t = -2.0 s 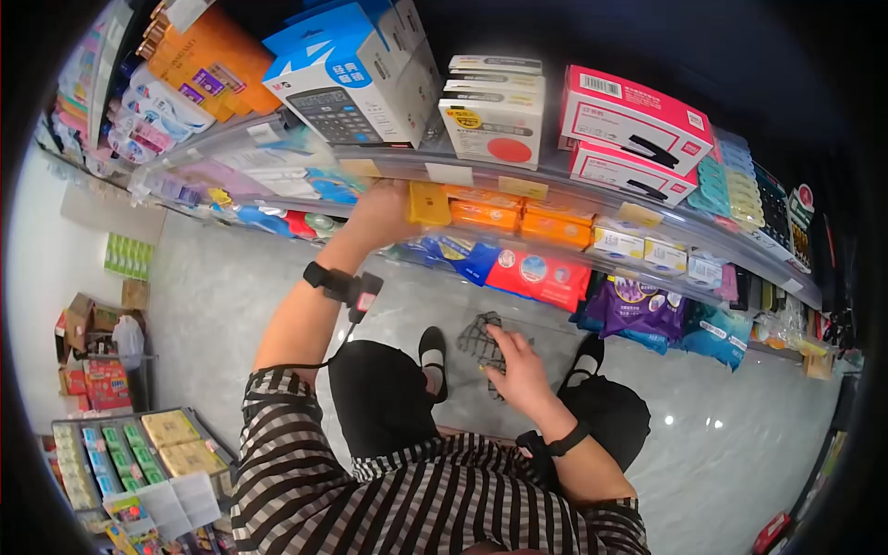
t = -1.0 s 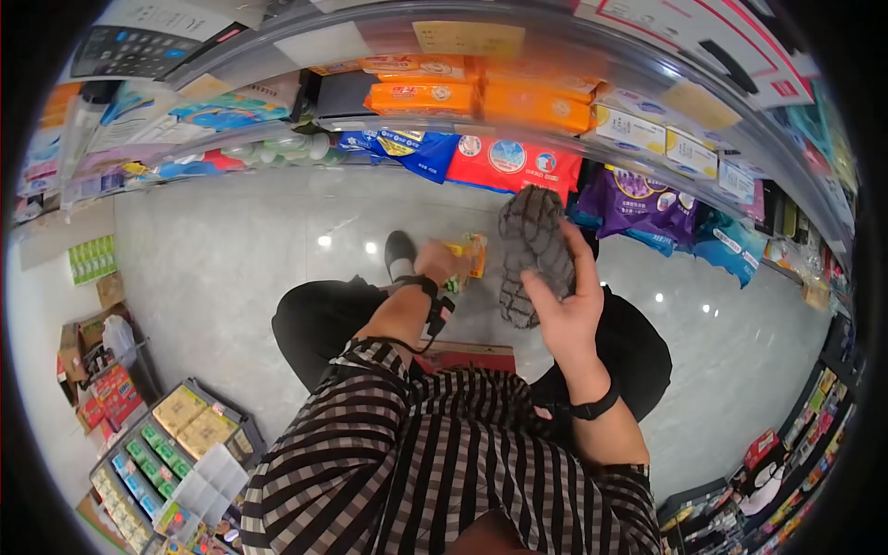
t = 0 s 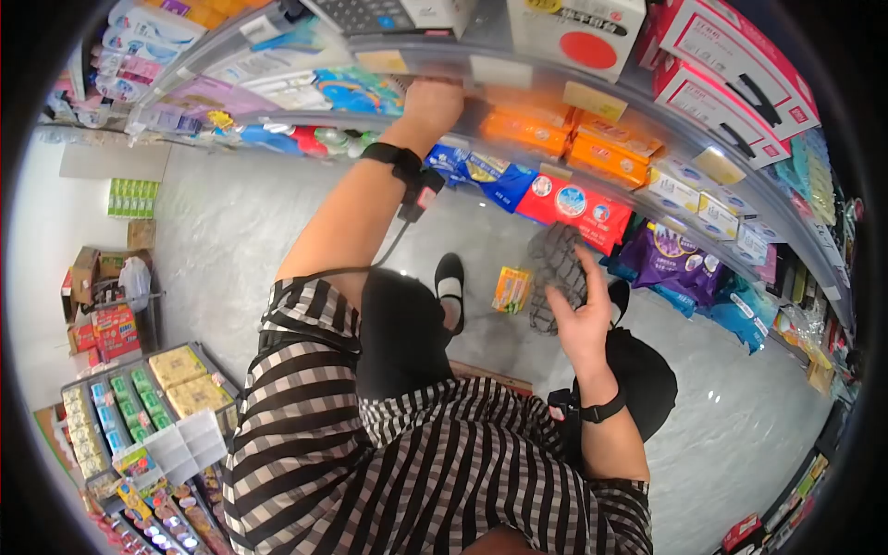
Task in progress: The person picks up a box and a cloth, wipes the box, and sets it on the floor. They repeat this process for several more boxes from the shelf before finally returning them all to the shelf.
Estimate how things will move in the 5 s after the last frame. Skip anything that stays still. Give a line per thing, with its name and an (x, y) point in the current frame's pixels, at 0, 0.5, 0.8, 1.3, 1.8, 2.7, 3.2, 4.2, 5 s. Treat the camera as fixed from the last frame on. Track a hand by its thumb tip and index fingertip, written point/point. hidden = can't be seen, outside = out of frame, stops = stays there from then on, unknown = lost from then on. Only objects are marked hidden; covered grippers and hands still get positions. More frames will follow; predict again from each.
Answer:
gray checked cloth: (558, 273) (566, 272) (559, 276) (561, 272) (571, 277) (490, 386) (492, 423) (526, 350) (579, 399)
yellow and green soap multipack: hidden hidden (469, 106) (472, 112) (456, 272) (493, 319) (490, 332) (522, 428) (502, 410)
left hand: (457, 92)/(446, 84) (445, 85)/(447, 71) (461, 91)/(464, 78) (482, 111)/(467, 95) (435, 280)/(446, 255) (461, 343)/(462, 288) (448, 339)/(497, 331) (472, 471)/(525, 421) (490, 399)/(526, 370)
right hand: (553, 289)/(577, 249) (563, 288)/(585, 249) (558, 292)/(578, 250) (558, 290)/(579, 248) (562, 291)/(587, 250) (485, 421)/(503, 399) (477, 442)/(498, 444) (576, 397)/(525, 360) (554, 428)/(597, 406)

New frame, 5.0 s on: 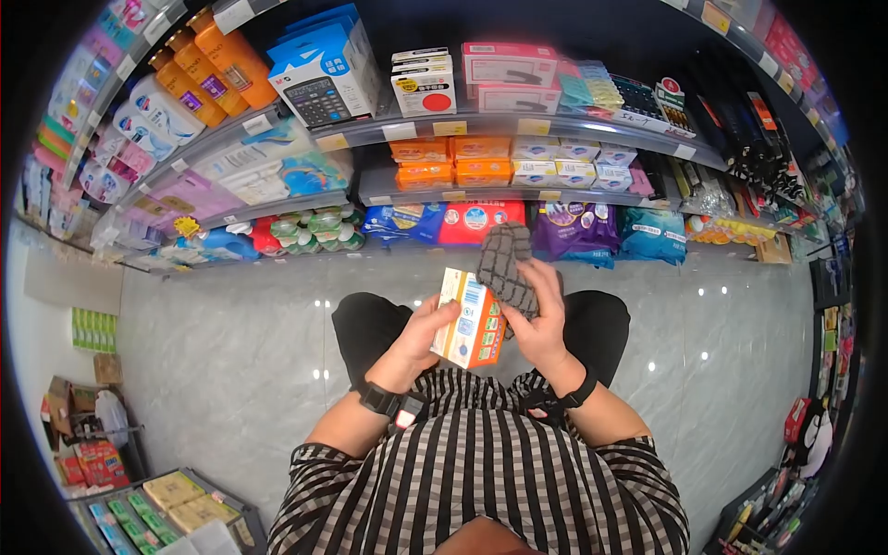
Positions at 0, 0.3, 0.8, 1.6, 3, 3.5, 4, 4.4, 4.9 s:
gray checked cloth: (506, 269) (501, 280) (505, 321) (470, 296) (505, 327) (526, 350) (552, 266) (563, 249) (546, 240)
yellow and green soap multipack: (469, 319) (461, 310) (472, 283) (422, 268) (483, 275) (482, 343) (373, 219) (383, 172) (383, 174)
left hand: (454, 302)/(473, 290) (468, 339)/(453, 266) (476, 305)/(438, 238) (403, 256)/(427, 252) (482, 325)/(457, 273) (462, 354)/(506, 321) (370, 242)/(361, 197) (370, 170)/(370, 150) (368, 161)/(368, 149)
right hand: (506, 304)/(519, 265) (512, 326)/(515, 277) (510, 277)/(489, 274) (476, 324)/(477, 288) (506, 272)/(478, 272) (490, 321)/(475, 316) (551, 262)/(547, 250) (563, 248)/(563, 235) (543, 242)/(542, 226)

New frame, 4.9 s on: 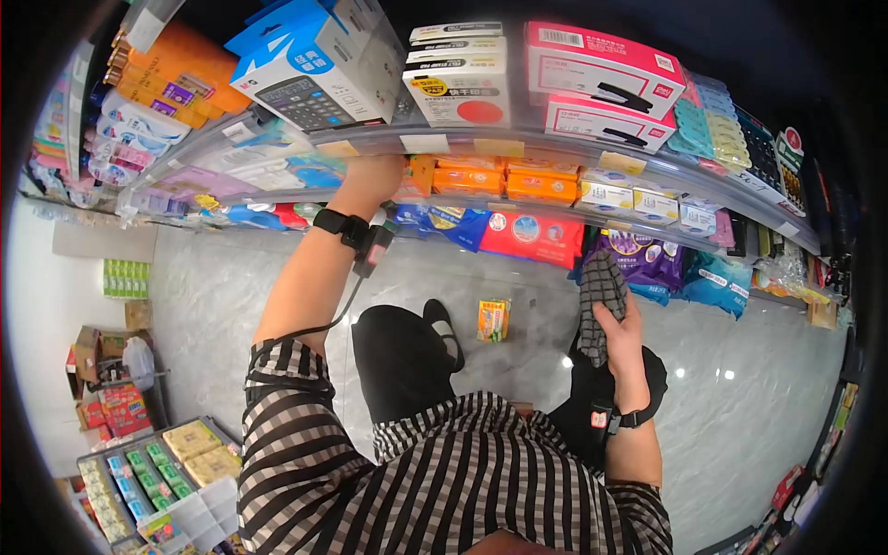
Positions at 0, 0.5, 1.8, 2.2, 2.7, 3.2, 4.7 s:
gray checked cloth: (601, 301) (584, 298) (568, 295) (568, 291) (550, 292) (540, 301) (558, 272)
yellow and green soap multipack: (491, 321) (491, 321) (491, 321) (491, 321) (491, 321) (492, 311) (498, 286)
left hand: (394, 160)/(396, 142) (387, 185)/(387, 166) (396, 182)/(398, 165) (396, 259)/(390, 230) (389, 309)/(380, 294) (503, 328)/(484, 311) (482, 281)/(513, 273)
right hand: (597, 305)/(601, 280) (575, 314)/(590, 282) (559, 315)/(577, 281) (559, 307)/(574, 276) (541, 311)/(560, 280) (541, 323)/(553, 285) (559, 282)/(563, 262)

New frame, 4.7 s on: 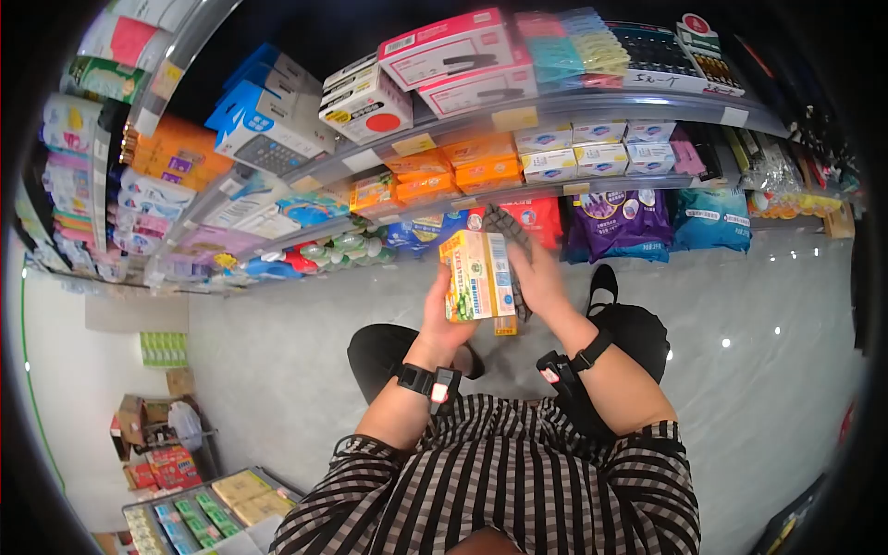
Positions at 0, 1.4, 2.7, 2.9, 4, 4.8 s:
gray checked cloth: (509, 239) (506, 295) (499, 242) (482, 264) (490, 298) (474, 286)
yellow and green soap multipack: (477, 275) (476, 254) (475, 273) (441, 267) (457, 249) (431, 286)
left hand: (442, 263)/(472, 252) (489, 268)/(447, 237) (466, 259)/(467, 260) (422, 257)/(444, 256) (438, 259)/(442, 240) (405, 283)/(417, 276)
right hand: (510, 246)/(515, 229) (507, 244)/(493, 238) (496, 264)/(505, 240) (488, 268)/(493, 245) (476, 269)/(479, 238) (462, 310)/(467, 262)

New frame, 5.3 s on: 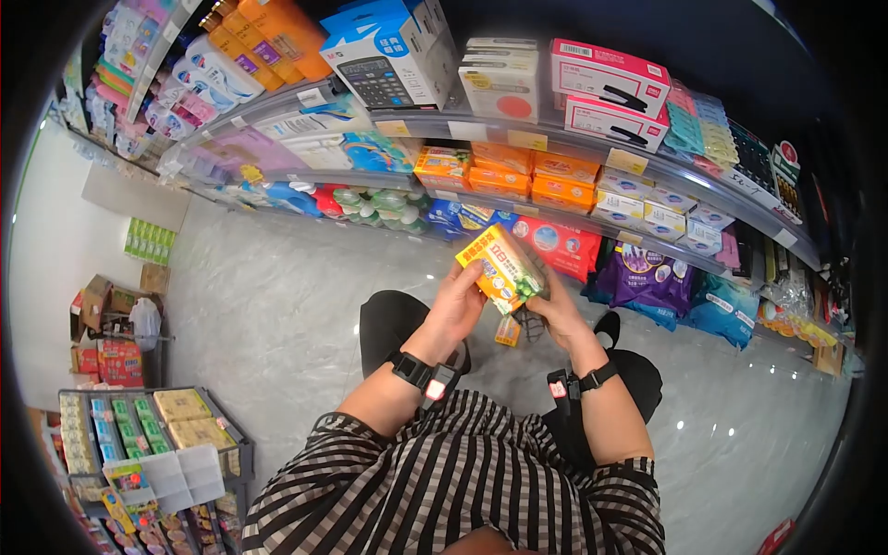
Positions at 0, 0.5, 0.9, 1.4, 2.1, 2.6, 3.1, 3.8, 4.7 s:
gray checked cloth: (533, 298) (538, 257) (538, 269) (541, 284) (531, 270) (528, 275) (526, 274) (526, 278) (531, 287)
yellow and green soap multipack: (501, 269) (504, 274) (508, 275) (509, 281) (503, 282) (502, 290) (499, 289) (499, 288) (447, 249)
left hand: (474, 261)/(483, 248) (478, 286)/(487, 259) (458, 250)/(463, 237) (444, 167)/(450, 152) (442, 166)/(444, 150) (438, 168)/(443, 155) (434, 168)/(441, 156) (482, 301)/(494, 241) (444, 254)/(448, 227)
right hand: (519, 300)/(529, 258) (522, 309)/(544, 248) (528, 301)/(541, 258) (531, 303)/(546, 263) (522, 304)/(535, 268) (522, 311)/(539, 270) (517, 310)/(535, 272) (514, 309)/(532, 269) (527, 295)/(533, 262)

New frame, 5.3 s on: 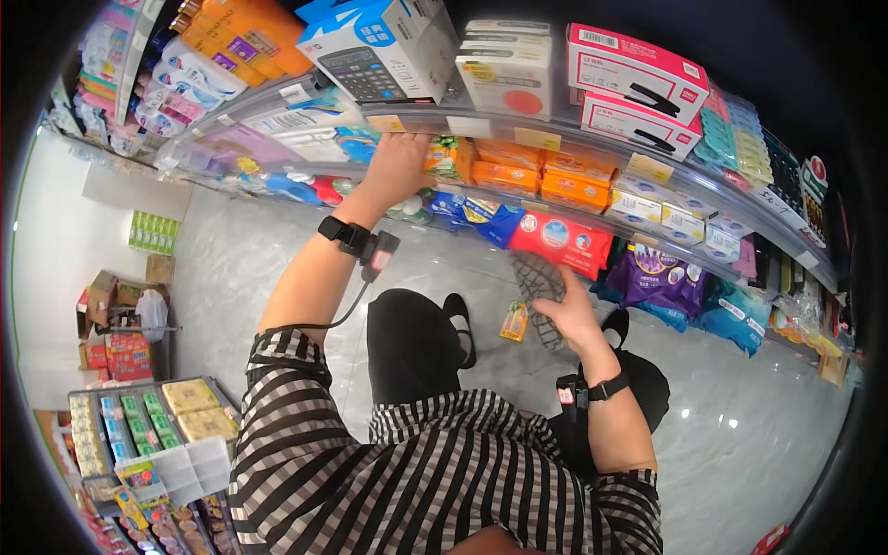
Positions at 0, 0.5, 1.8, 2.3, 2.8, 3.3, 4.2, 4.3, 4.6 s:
gray checked cloth: (540, 293) (537, 292) (534, 296) (531, 296) (534, 298) (535, 295) (587, 299) stops
left hand: (432, 181)/(423, 147) (430, 161)/(430, 147) (434, 165)/(431, 142) (432, 163)/(432, 140) (434, 161)/(433, 138) (431, 175)/(440, 140) (522, 329)/(507, 318) (522, 326)/(506, 316) (534, 324)/(521, 318)
right hand: (538, 303)/(546, 265) (536, 304)/(544, 270) (533, 307)/(541, 275) (532, 307)/(540, 274) (534, 308)/(541, 274) (536, 306)/(543, 271) (581, 308)/(595, 283) stops

